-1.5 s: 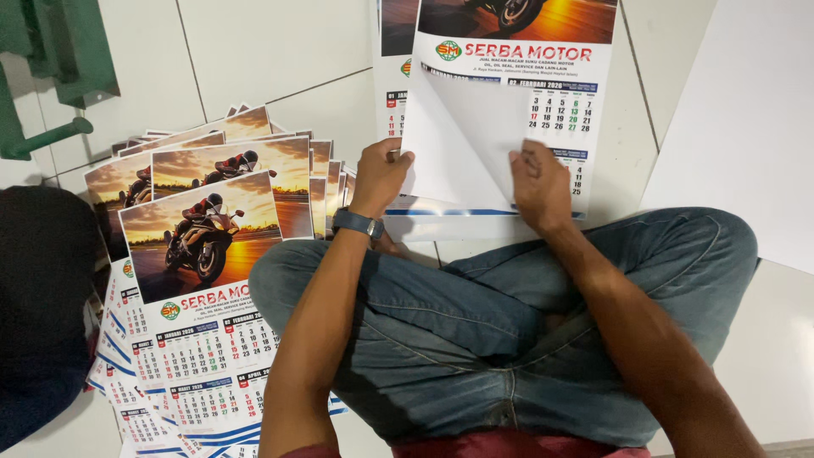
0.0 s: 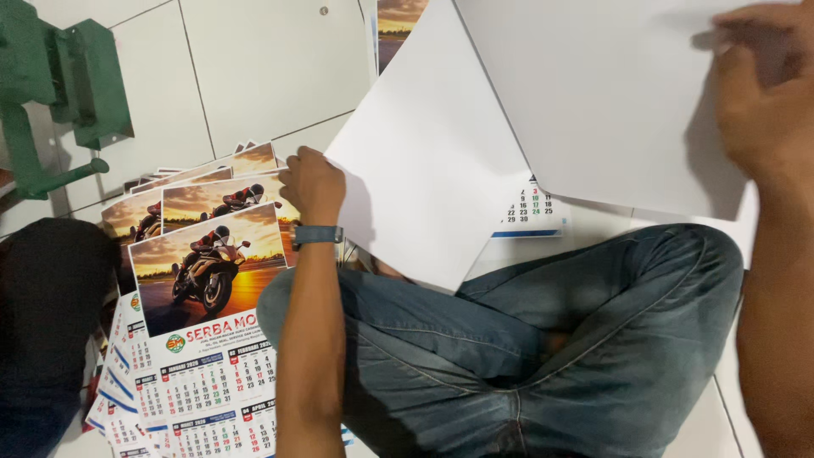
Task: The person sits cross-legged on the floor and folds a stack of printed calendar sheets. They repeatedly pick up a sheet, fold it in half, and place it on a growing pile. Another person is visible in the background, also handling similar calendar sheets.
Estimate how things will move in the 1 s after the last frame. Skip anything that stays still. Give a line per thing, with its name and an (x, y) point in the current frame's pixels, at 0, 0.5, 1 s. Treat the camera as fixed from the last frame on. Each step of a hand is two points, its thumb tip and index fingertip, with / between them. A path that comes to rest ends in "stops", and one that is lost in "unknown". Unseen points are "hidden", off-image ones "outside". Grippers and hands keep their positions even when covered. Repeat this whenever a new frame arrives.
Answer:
large white-backed sheet: (429, 150) (359, 87) (365, 103)
left hand: (321, 168)/(315, 162) outside (278, 12)/outside

